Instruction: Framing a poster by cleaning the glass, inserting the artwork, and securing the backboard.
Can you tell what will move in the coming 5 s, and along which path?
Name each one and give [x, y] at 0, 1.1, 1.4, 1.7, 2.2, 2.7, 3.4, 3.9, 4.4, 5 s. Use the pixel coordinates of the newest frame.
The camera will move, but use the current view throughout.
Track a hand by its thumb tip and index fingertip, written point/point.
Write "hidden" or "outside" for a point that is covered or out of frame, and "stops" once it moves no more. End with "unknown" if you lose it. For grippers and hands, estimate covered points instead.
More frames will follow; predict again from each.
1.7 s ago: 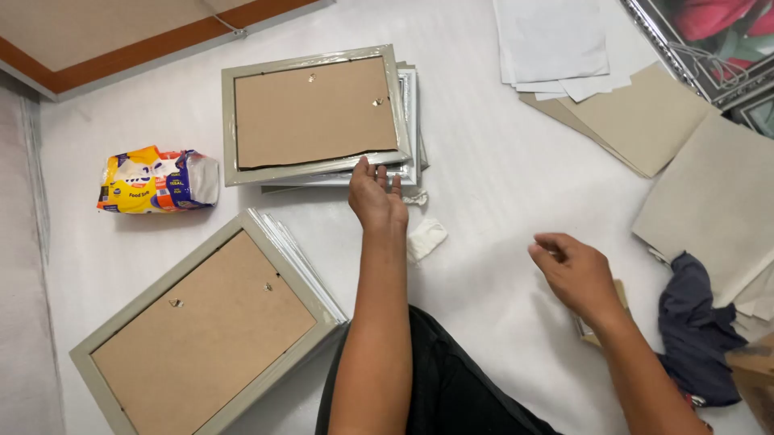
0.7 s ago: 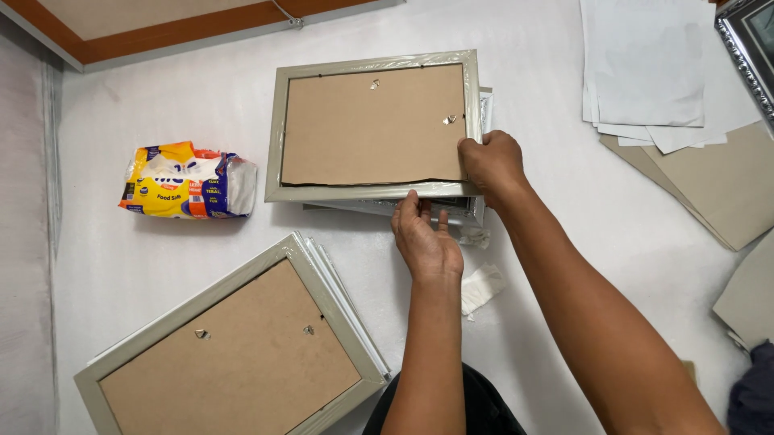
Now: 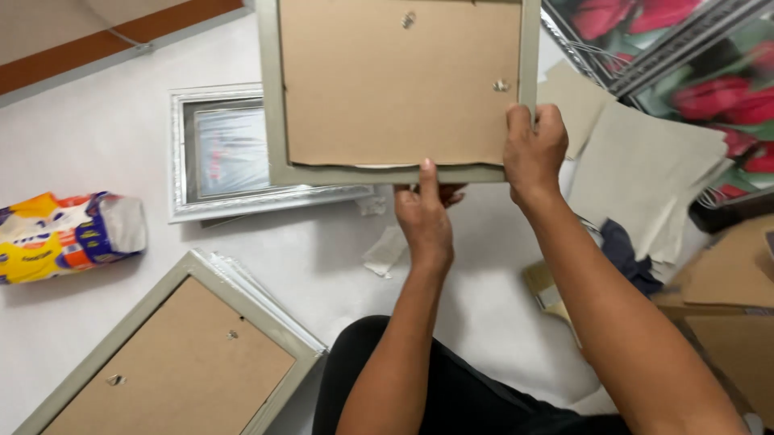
grey picture frame: [400, 79] [519, 261] [514, 263] [513, 259] [538, 288] [516, 268] [525, 264] [520, 260] [527, 260] [522, 264]
brown backboard: [400, 79] [519, 261] [514, 262] [514, 258] [538, 286] [516, 268] [525, 264] stops
left hand: [424, 161]/[420, 165] [536, 306]/[545, 319] [536, 303]/[522, 312] [531, 306]/[517, 313] [584, 305]/[568, 299] [449, 233]/[425, 229] [453, 256]/[429, 238] [445, 251]/[426, 232] [465, 301]/[459, 276] [457, 294]/[457, 288]
right hand: [516, 110]/[518, 124] [571, 275]/[581, 289] [574, 273]/[587, 282] [575, 282]/[588, 290] [622, 298]/[623, 292] [662, 276]/[660, 286] [606, 286]/[608, 295] [598, 279]/[603, 287] [578, 330]/[570, 329] [554, 340]/[558, 321]

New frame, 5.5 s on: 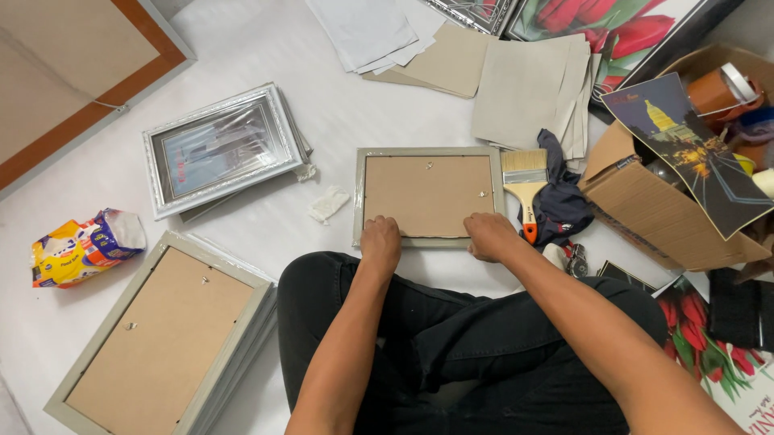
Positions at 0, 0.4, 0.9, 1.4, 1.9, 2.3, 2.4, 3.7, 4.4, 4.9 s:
paintbrush with orange tip: [525, 185] [525, 185] [525, 185] [532, 186] [502, 140] [452, 162] [453, 160] [396, 206] [382, 140] [489, 145]
left hand: [388, 233]/[389, 233] [399, 235]/[386, 220] [374, 165]/[355, 161] [374, 160]/[357, 156] [420, 172]/[404, 130] [448, 186]/[453, 155] [443, 182]/[450, 151] [363, 126]/[345, 123] [361, 124]/[351, 127] [365, 128]/[354, 131]
right hand: [472, 247]/[473, 231] [492, 211]/[502, 213] [544, 193]/[567, 174] [529, 208]/[556, 189] [527, 150]/[513, 132] [469, 146]/[448, 160] [457, 172]/[445, 156] [397, 216]/[397, 209] [379, 137]/[382, 144] [501, 133]/[499, 136]

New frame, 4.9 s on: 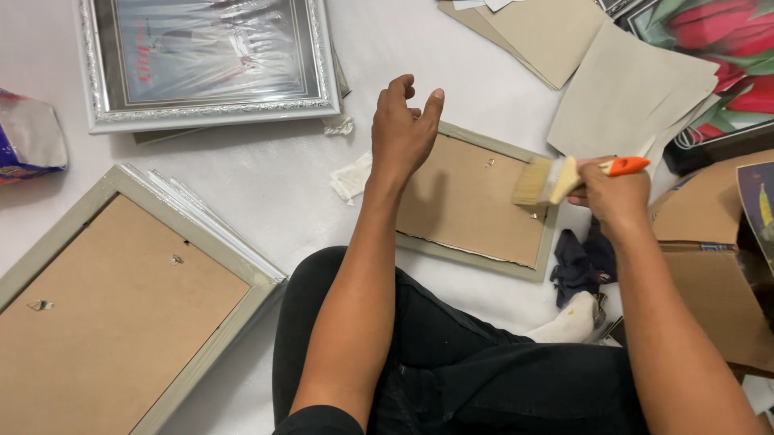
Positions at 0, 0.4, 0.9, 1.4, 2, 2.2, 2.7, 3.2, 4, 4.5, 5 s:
paintbrush with orange tip: [566, 178] [499, 161] [500, 190] [505, 218] [514, 242] [576, 256] [416, 224] [574, 259] [457, 116] [433, 232] [576, 245]
left hand: [437, 95]/[409, 82] [440, 97]/[411, 85] [433, 99]/[404, 85] [435, 99]/[406, 86] [435, 98]/[408, 86] [435, 100]/[408, 88] [437, 104]/[410, 91] [436, 101]/[409, 90] [440, 99]/[409, 91] [440, 106]/[410, 96] [442, 110]/[410, 100]
right hand: [586, 169]/[579, 170] [501, 157]/[496, 164] [518, 182]/[514, 183] [500, 219]/[502, 218] [529, 235]/[524, 234] [586, 247]/[582, 251] [411, 232]/[414, 223] [589, 252]/[584, 254] [445, 112]/[446, 130] [440, 227]/[433, 224] [589, 233]/[584, 232]

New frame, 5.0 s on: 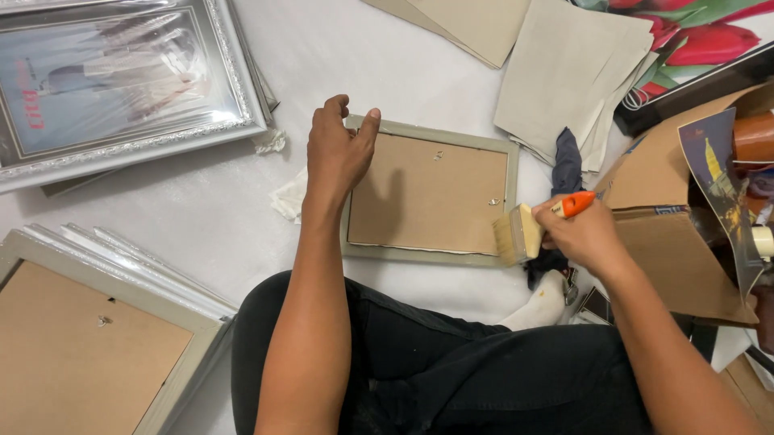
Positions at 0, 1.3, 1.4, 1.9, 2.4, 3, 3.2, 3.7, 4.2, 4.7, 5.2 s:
grey picture frame: [429, 192] [429, 191] [427, 191] [425, 191] [426, 193] [422, 193] [421, 196] [420, 196] [406, 200] stops
brown backboard: [429, 192] [424, 191] [422, 190] [422, 190] [424, 191] [420, 191] [418, 193] [421, 195] [415, 199] [420, 198] [413, 199]
paintbrush with orange tip: [532, 227] [386, 223] [436, 225] [441, 205] [452, 171] [403, 139] [373, 123] [502, 243] [545, 235] [563, 233] [563, 233]
left hand: [375, 112]/[343, 104] [378, 118]/[347, 106] [377, 117]/[346, 106] [380, 119]/[348, 108] [376, 120]/[344, 109] [375, 115]/[343, 106] [367, 109]/[337, 103] [374, 124]/[340, 111] [347, 181]/[318, 160] [346, 192]/[316, 177] [332, 191]/[312, 178]
right hand: [542, 214]/[538, 213] [398, 224]/[395, 212] [455, 221]/[449, 213] [442, 206]/[442, 201] [471, 165]/[469, 160] [398, 147]/[402, 147] [377, 123]/[376, 121] [499, 222]/[496, 227] [535, 203]/[554, 177] [493, 205]/[508, 199] [485, 207]/[493, 202]

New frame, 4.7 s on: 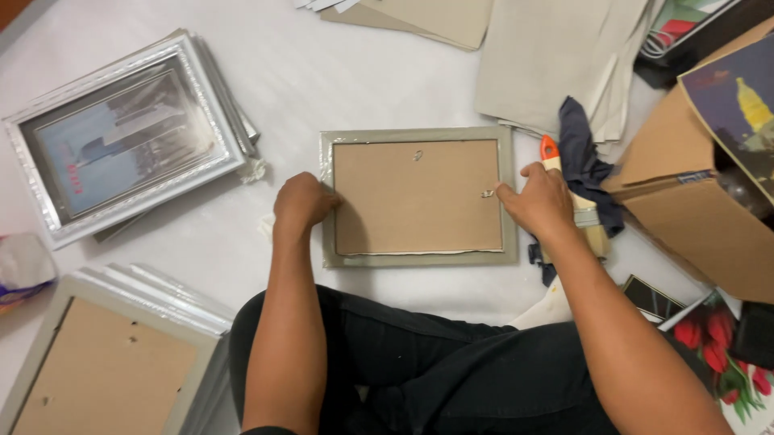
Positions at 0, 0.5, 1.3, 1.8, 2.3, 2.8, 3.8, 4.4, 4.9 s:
grey picture frame: [417, 197] [415, 197] [417, 200] [414, 198] [412, 198] [414, 202] [413, 196] [413, 196] [403, 206]
brown backboard: [417, 197] [412, 199] [415, 202] [412, 200] [415, 200] [424, 195] [296, 33] [308, 29] [289, 33]
left hand: [341, 206]/[314, 198] [330, 207]/[312, 199] [322, 185]/[305, 188] [318, 185]/[308, 184] [318, 186]/[308, 183] [333, 165]/[301, 176] [289, 100]/[295, 105] [322, 109]/[291, 102] [326, 209]/[296, 205]
right hand: [501, 188]/[524, 177] [497, 191]/[511, 182] [487, 197]/[492, 197] [490, 201]/[488, 201] [492, 195]/[493, 196] [502, 172]/[501, 166] [482, 172]/[481, 167] [469, 200]/[477, 178] [472, 213]/[493, 198]

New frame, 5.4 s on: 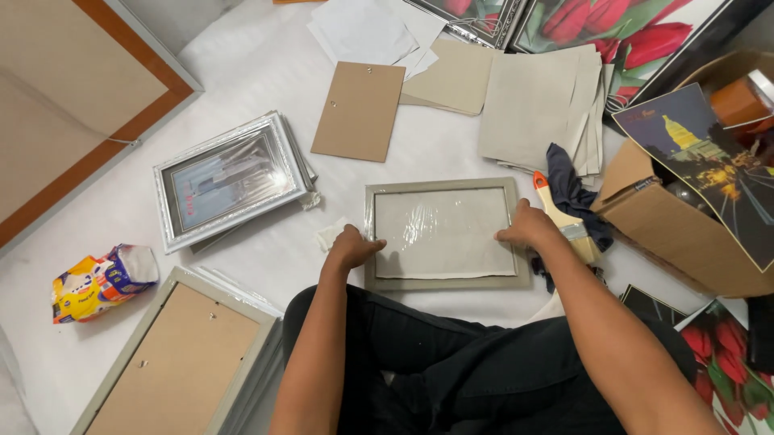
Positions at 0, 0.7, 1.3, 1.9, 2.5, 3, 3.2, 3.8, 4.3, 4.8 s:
paintbrush with orange tip: [565, 224] [565, 224] [565, 224] [565, 224] [565, 224] [565, 224] [565, 224] [565, 224] [548, 235] [554, 226]
clear plastic sheet: [443, 233] [437, 239] [441, 187] [430, 163] stops
off-white paper sheet: [444, 234] [444, 234] [444, 234] [444, 234] [462, 226] [455, 201] [459, 204] [549, 114] [535, 118] [535, 118]
left hand: [383, 243]/[356, 238] [399, 281]/[387, 267] [400, 180]/[395, 182] [391, 158]/[370, 139] [425, 204]/[425, 201] [397, 180]/[396, 178] [395, 180]/[391, 182] [388, 158]/[384, 160] [369, 186]/[347, 174] [359, 285]/[337, 220]
right hand: [500, 234]/[523, 215] [485, 268]/[498, 254] [488, 182]/[486, 174] [460, 264]/[470, 214] [491, 209]/[476, 190] [507, 198]/[505, 192] [521, 197]/[521, 197] [563, 165]/[565, 184] [548, 217]/[569, 210] [563, 217]/[563, 210]

